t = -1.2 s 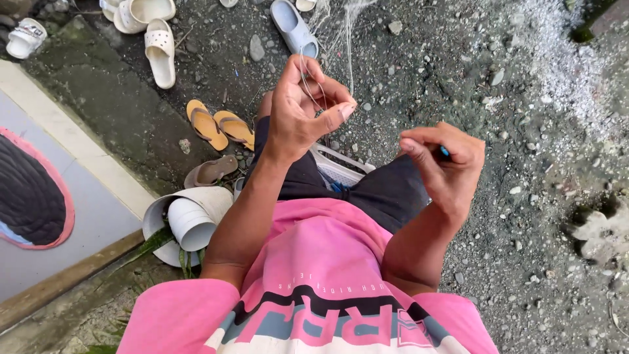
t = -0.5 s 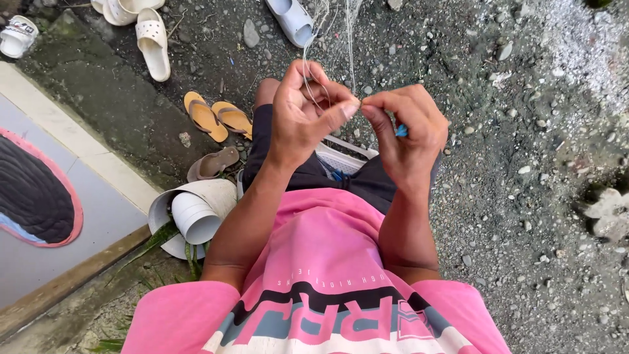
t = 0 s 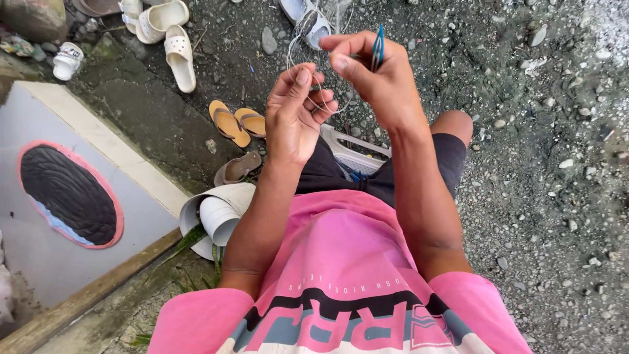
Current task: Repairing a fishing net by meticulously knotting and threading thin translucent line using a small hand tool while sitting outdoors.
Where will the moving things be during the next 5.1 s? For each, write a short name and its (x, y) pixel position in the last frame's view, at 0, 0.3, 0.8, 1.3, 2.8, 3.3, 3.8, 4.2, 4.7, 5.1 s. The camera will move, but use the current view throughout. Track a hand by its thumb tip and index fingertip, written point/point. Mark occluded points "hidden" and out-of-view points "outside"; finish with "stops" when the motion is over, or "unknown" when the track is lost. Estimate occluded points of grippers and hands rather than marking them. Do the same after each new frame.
blue netting needle: (378, 51) (423, 67) (474, 100) (451, 121) (417, 152) (366, 80) (318, 146) (334, 135) (340, 126) (343, 109)
translucent fishing net with white cord: (316, 49) (348, 54) (409, 49) (396, 65) (388, 2) (348, 25) (345, 34) (331, 47) stops
left hand: (305, 77)/(310, 69) (325, 85)/(323, 79) (384, 70)/(384, 63) (377, 107)/(369, 98) (374, 72)/(349, 67) (340, 95)/(320, 89) (340, 90)/(322, 86) (327, 85)/(310, 84) (330, 86)/(314, 84) (331, 88)/(315, 85)
right hand: (334, 64)/(336, 63) (366, 67)/(369, 64) (415, 81)/(420, 83) (406, 93)/(406, 98) (397, 93)/(399, 101) (372, 71)/(367, 63) (305, 177)/(295, 168) (338, 135)/(371, 98) (345, 115)/(374, 89) (347, 110)/(357, 84)

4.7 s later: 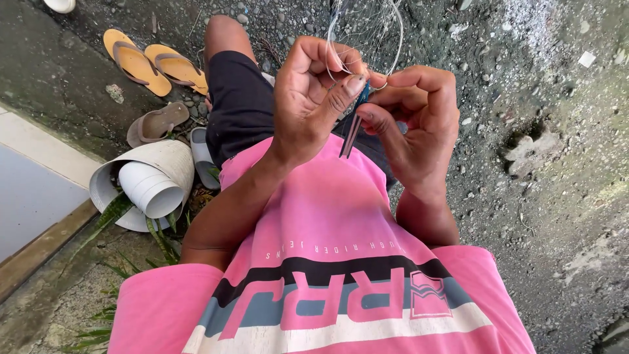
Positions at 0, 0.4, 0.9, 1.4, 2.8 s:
blue netting needle: (355, 120) (364, 104) (372, 142) (369, 195) (432, 65)
translucent fishing net with white cord: (366, 37) (363, 36) (341, 37) (338, 50) outside
left hand: (356, 80)/(334, 73) (356, 81)/(334, 73) (335, 77)/(317, 71) (329, 86)/(313, 89) (298, 31)/(311, 59)
right hand: (360, 108)/(398, 85) (367, 106)/(384, 79) (357, 136)/(358, 121) (356, 169)/(329, 166) (404, 68)/(388, 71)

